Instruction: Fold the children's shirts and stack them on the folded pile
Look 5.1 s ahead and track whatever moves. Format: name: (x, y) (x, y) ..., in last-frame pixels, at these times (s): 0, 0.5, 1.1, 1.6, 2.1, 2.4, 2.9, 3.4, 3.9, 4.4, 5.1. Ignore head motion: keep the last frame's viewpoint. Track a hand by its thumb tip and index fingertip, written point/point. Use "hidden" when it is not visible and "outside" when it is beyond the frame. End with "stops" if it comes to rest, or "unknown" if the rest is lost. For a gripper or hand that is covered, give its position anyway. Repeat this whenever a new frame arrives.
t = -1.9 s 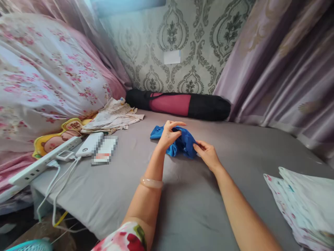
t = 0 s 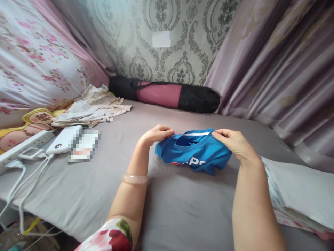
blue Pepsi children's T-shirt: (193, 152) (193, 152) (192, 152) (197, 155) (201, 120) (190, 125) (193, 107) (191, 114) (193, 109) (202, 99) (173, 157)
left hand: (176, 132)/(174, 137) (175, 142)/(176, 138) (174, 126)/(170, 128) (173, 121)/(168, 114) (162, 31)/(164, 38) (168, 54)/(167, 57) (171, 40)/(170, 47) (167, 54)/(167, 53) (165, 43)/(166, 44) outside (158, 90)/(157, 91)
right hand: (211, 133)/(211, 135) (210, 133)/(211, 135) (210, 134)/(211, 138) (244, 132)/(236, 133) (302, 47)/(278, 53) (274, 50)/(263, 57) (257, 54)/(251, 64) (251, 57)/(244, 58) (262, 39)/(255, 46) unknown

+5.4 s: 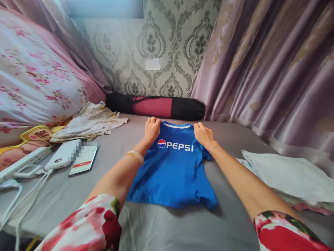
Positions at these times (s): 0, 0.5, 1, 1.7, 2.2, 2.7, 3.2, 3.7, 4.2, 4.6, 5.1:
blue Pepsi children's T-shirt: (173, 166) (174, 159) stops
left hand: (159, 123)/(161, 123) (161, 125)/(163, 125) (162, 126)/(163, 127) (161, 127)/(156, 129) (156, 128)/(150, 127) unknown
right hand: (196, 128)/(195, 128) (192, 129)/(190, 129) (189, 129)/(187, 130) (192, 126)/(194, 133) (203, 135)/(205, 135) (207, 137)/(206, 137) (207, 137)/(208, 137) (193, 131)/(194, 130) (179, 133)/(181, 129) (177, 147)/(176, 141) (187, 207)/(176, 192)

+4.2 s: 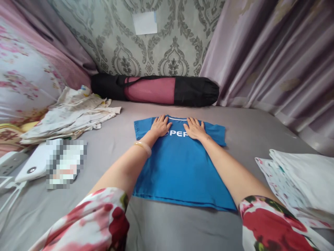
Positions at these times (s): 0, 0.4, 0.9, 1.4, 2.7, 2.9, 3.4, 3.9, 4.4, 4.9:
blue Pepsi children's T-shirt: (178, 160) (178, 160) (178, 160) (178, 160) (180, 164) (178, 162) (178, 166) (179, 169) (179, 162) (179, 162)
left hand: (171, 123)/(168, 118) (163, 141)/(165, 131) (176, 204)/(175, 205) (234, 216)/(226, 206) (127, 188)/(133, 172) (126, 184)/(133, 166) (120, 187)/(135, 180) (126, 191)/(128, 191) (178, 148)/(173, 138) (155, 157)/(154, 146)
right hand: (185, 124)/(187, 119) (183, 144)/(181, 135) (200, 241)/(184, 213) (233, 167)/(228, 171) (230, 195)/(227, 198) (232, 196)/(224, 192) (238, 205)/(220, 201) (238, 218)/(229, 223) (185, 143)/(190, 136) (201, 165)/(201, 152)

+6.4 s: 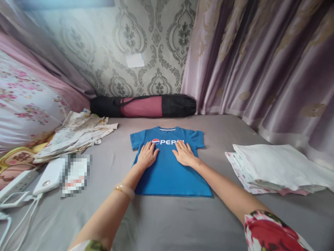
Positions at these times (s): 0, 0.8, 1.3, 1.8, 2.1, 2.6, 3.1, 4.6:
left hand: (158, 150)/(155, 144) (158, 149)/(151, 142) (157, 149)/(151, 142) (154, 150)/(150, 143) (154, 150)/(150, 143) (156, 148)/(156, 143) (181, 138)/(181, 139) (180, 129)/(179, 130)
right hand: (174, 151)/(176, 143) (162, 136)/(163, 131) (153, 133)/(154, 129) (159, 150)/(159, 142) (170, 177)/(167, 165) (200, 162)/(199, 168) (199, 174)/(208, 185) (202, 185)/(201, 184)

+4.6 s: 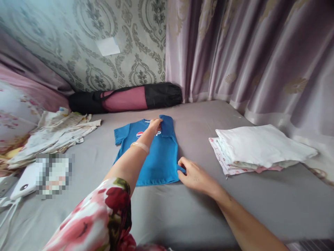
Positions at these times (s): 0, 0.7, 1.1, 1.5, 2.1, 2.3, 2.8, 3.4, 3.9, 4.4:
blue Pepsi children's T-shirt: (153, 151) (151, 153) (150, 153) (148, 153) (144, 151) stops
left hand: (164, 120)/(163, 120) (161, 129)/(164, 121) (161, 131)/(161, 121) (159, 135)/(160, 128) (169, 169)/(173, 167) (170, 171)/(173, 166) (172, 177)/(176, 168) (171, 174)/(173, 167) (170, 172)/(172, 165) (167, 168)/(168, 162)
right hand: (182, 172)/(181, 171) (171, 181)/(167, 181) (170, 174)/(167, 179) (170, 171)/(166, 158) (173, 122)/(171, 121) (169, 120)/(168, 118) (171, 119)/(172, 119) (157, 130)/(163, 124) (162, 123)/(168, 119) (160, 124)/(166, 120)

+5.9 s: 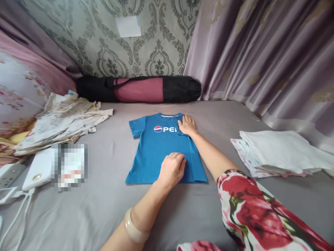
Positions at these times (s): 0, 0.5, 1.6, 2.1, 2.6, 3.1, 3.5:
left hand: (184, 160)/(186, 159) (170, 148)/(172, 149) (162, 146)/(164, 146) (165, 151)/(167, 149) (155, 160)/(150, 150) (142, 162)/(138, 153) (137, 161)/(134, 158)

